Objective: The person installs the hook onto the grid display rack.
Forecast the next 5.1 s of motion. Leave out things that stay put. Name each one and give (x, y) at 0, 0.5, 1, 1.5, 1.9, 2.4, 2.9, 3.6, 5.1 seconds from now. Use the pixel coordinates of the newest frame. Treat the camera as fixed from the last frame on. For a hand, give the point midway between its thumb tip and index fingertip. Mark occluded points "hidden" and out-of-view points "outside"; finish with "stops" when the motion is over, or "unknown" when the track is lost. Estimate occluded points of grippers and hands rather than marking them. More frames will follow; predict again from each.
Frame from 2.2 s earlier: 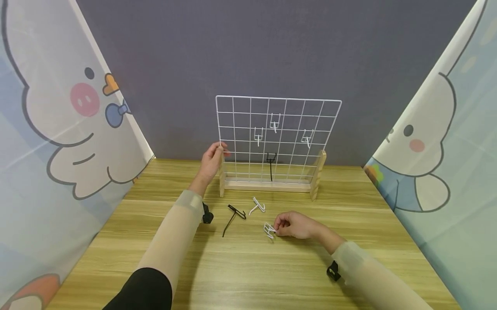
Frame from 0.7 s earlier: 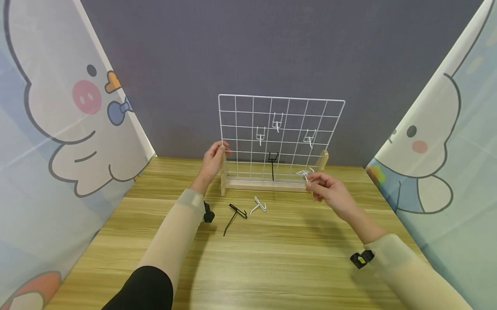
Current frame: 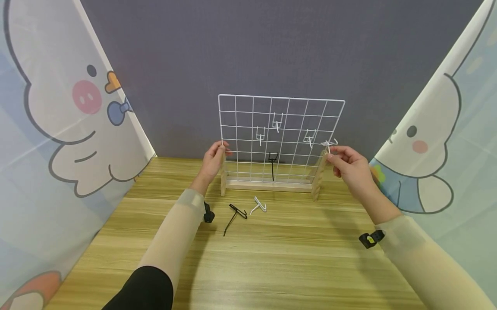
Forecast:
short white metal hook: (328, 144) (332, 130) (331, 125) stops
right hand: (330, 153) (334, 139) (333, 131) (331, 127) (328, 127) (327, 129) (329, 130) (334, 146) (277, 204)

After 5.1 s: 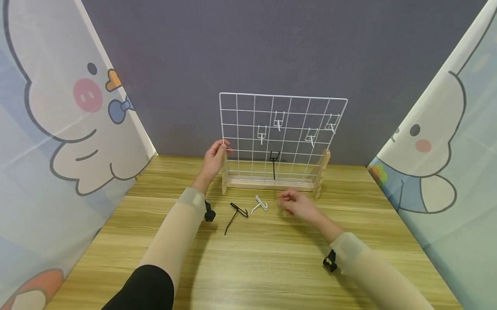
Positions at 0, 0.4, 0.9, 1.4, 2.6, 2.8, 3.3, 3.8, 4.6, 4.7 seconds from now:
right hand: (278, 203) (270, 207) (266, 210) (265, 210) (266, 207) (269, 210) (265, 217) stops

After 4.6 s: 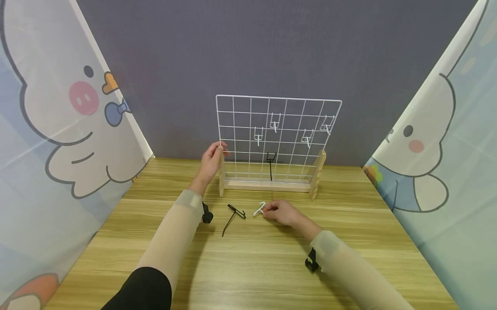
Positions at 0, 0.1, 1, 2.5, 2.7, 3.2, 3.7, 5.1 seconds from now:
short white metal hook: (260, 209) (260, 209) (264, 205) (288, 185) (292, 182) (298, 172) (300, 165) (299, 161)
right hand: (263, 218) (263, 218) (267, 214) (291, 195) (293, 190) (298, 179) (301, 171) (301, 164)

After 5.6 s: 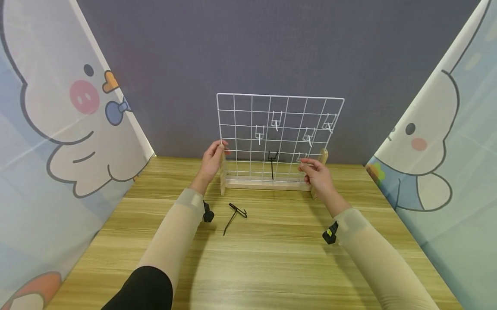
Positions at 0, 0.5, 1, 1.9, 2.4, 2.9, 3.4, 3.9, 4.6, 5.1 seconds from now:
right hand: (303, 163) (305, 164) (308, 173) (279, 191) (265, 198) (249, 208) (245, 213) (243, 213) (244, 214) (250, 214)

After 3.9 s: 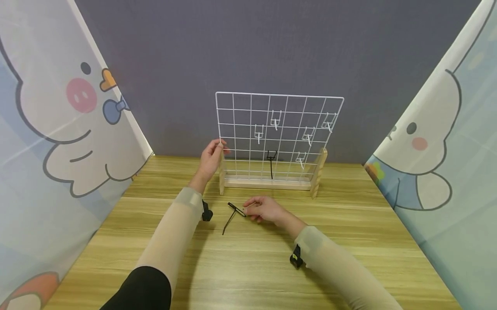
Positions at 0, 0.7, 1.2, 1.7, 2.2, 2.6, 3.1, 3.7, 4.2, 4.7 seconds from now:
long black metal hook: (234, 213) (236, 213) (243, 216) (246, 219) stops
right hand: (242, 213) (243, 214) (249, 213) (250, 214) (250, 214) (250, 214) (254, 213) (255, 224) (252, 228) (251, 228)

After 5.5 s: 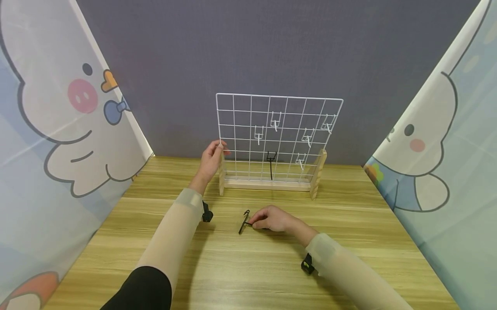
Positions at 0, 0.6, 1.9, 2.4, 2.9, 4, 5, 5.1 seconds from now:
long black metal hook: (247, 223) (248, 220) (252, 197) (247, 185) (242, 175) (243, 160) stops
right hand: (250, 229) (250, 227) (252, 204) (245, 192) (239, 179) (239, 162) stops

